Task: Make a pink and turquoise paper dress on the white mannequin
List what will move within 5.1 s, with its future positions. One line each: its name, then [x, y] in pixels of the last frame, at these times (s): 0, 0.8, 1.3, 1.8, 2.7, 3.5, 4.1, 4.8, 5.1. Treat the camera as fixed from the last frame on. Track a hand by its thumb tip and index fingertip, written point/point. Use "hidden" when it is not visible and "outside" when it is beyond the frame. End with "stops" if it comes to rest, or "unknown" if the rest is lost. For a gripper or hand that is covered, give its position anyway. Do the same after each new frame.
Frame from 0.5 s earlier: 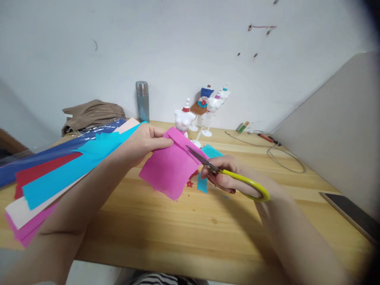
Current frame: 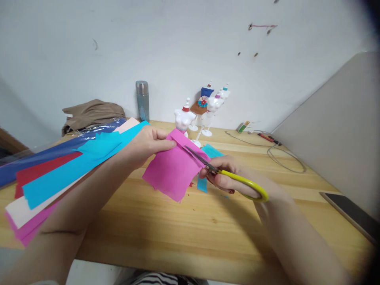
pink paper sheet with folded edge: [176, 165] [176, 166] [177, 167] [176, 167] [176, 167] [174, 163] [172, 159] [178, 166] [177, 164]
left hand: [179, 147]/[180, 151] [180, 147]/[182, 151] [180, 148]/[182, 153] [180, 150]/[182, 152] [181, 150]/[183, 153] [177, 145]/[175, 149] [174, 140]/[170, 145] [180, 148]/[179, 154] [179, 146]/[180, 151]
right hand: [211, 185]/[203, 183] [210, 182]/[202, 183] [211, 180]/[205, 185] [208, 181]/[204, 185] [213, 181]/[203, 183] [217, 189]/[199, 184] [222, 186]/[218, 176] [211, 179]/[208, 177] [213, 178]/[208, 175]

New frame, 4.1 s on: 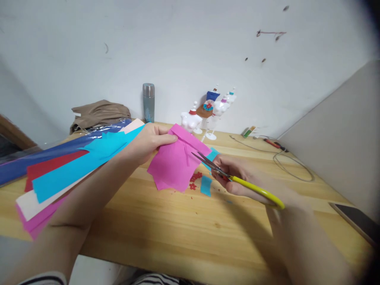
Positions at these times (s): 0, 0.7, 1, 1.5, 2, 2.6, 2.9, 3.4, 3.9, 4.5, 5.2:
pink paper sheet with folded edge: [178, 160] [183, 167] [183, 166] [184, 166] [184, 166] [185, 169] [185, 170] [185, 170] [185, 169] [185, 170] [180, 161]
scissors with yellow and red handles: [233, 179] [227, 174] [230, 173] [230, 173] [229, 173] [230, 173] [231, 174] [230, 175] [231, 175] [231, 175] [220, 212]
left hand: [180, 141]/[176, 146] [186, 150]/[185, 155] [184, 147]/[186, 152] [186, 150]/[182, 156] [187, 151]/[183, 158] [186, 152]/[183, 160] [186, 154]/[183, 160] [186, 153]/[182, 160] [187, 153]/[182, 159] [187, 153]/[182, 159] [182, 144]/[182, 148]
right hand: [228, 189]/[223, 180] [217, 181]/[212, 180] [218, 181]/[213, 178] [218, 180]/[214, 178] [215, 183]/[214, 179] [216, 187]/[217, 181] [218, 186]/[215, 180] [217, 188]/[216, 182] [215, 187]/[216, 180] [227, 188]/[217, 181] [214, 243]/[212, 211]

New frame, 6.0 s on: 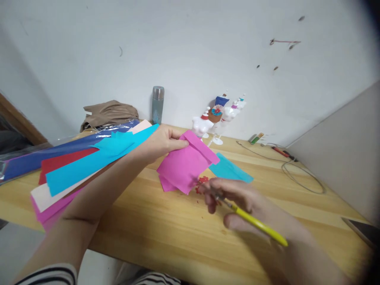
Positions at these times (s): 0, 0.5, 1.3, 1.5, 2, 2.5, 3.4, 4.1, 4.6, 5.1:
pink paper sheet with folded edge: [186, 162] [194, 175] [200, 186] [207, 185] [217, 203] [202, 195] [174, 147] [200, 163] [200, 157] [199, 156]
scissors with yellow and red handles: [235, 208] [255, 166] [232, 172] [239, 173] [238, 188] [242, 178] [289, 160] [241, 173] [236, 176] [233, 177]
left hand: [191, 146]/[193, 151] [196, 156]/[197, 162] [206, 171]/[201, 175] [206, 171]/[198, 173] [212, 176]/[213, 177] [214, 183]/[191, 180] [160, 118]/[167, 124] [199, 157]/[200, 158] [205, 155]/[204, 156] [212, 163]/[207, 164]
right hand: [217, 230]/[200, 199] [228, 169]/[242, 158] [212, 178]/[212, 157] [218, 179]/[215, 163] [218, 197]/[218, 182] [220, 190]/[216, 173] [260, 158]/[255, 146] [222, 179]/[218, 162] [222, 186]/[212, 160] [221, 180]/[214, 160]

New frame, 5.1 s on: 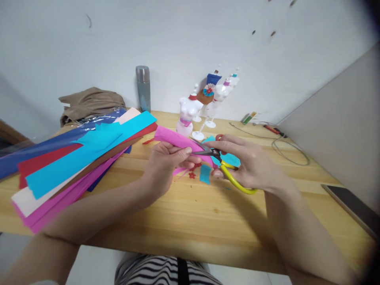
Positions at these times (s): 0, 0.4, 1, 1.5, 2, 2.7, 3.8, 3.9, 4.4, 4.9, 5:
right hand: [210, 166]/[203, 145] [209, 168]/[203, 148] [210, 171]/[203, 155] [207, 173]/[203, 157] [208, 171]/[203, 156] [208, 172]/[203, 157] [212, 174]/[209, 161] [212, 174]/[210, 163] [208, 174]/[208, 161] [207, 170]/[205, 155] [207, 170]/[205, 155]

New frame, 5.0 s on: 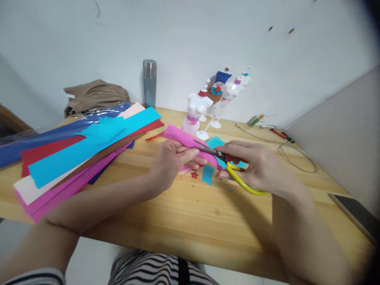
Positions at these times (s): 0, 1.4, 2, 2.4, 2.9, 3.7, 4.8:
scissors with yellow and red handles: [228, 162] [233, 164] [232, 163] [239, 154] [234, 160] [238, 164] [237, 164]
left hand: [204, 148]/[204, 156] [204, 150]/[204, 158] [205, 150]/[204, 160] [203, 141]/[198, 149] [200, 139]/[195, 152] [206, 148]/[202, 149] [206, 148]/[204, 150]
right hand: [213, 170]/[212, 155] [219, 176]/[214, 160] [218, 175]/[214, 161] [223, 164]/[218, 149] [222, 171]/[215, 158] [222, 173]/[218, 158] [222, 169]/[215, 157]

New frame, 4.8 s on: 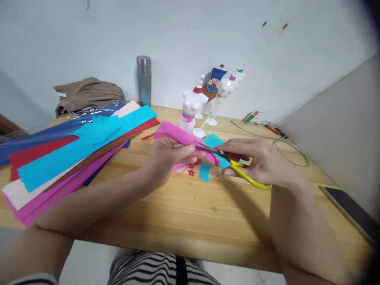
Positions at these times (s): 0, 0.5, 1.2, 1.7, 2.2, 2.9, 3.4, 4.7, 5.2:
pink paper sheet with folded edge: [187, 140] [189, 141] [194, 150] [145, 94] [190, 172] [195, 175] [199, 154] [192, 162] [182, 165]
scissors with yellow and red handles: [232, 162] [232, 162] [240, 156] [206, 191] [178, 205] [180, 202] stops
left hand: [201, 146]/[200, 148] [202, 146]/[201, 149] [195, 140]/[201, 155] [155, 106]/[157, 107] [193, 173]/[193, 173] [189, 182]/[180, 172] [189, 151]/[180, 147] [193, 149]/[165, 151] [190, 155]/[169, 154]
right hand: [218, 167]/[210, 154] [219, 166]/[210, 154] [225, 166]/[216, 152] [211, 196]/[207, 193] [188, 199]/[184, 196] [204, 149]/[211, 151] [233, 130]/[240, 132] [215, 140]/[222, 141] [210, 143]/[216, 144]

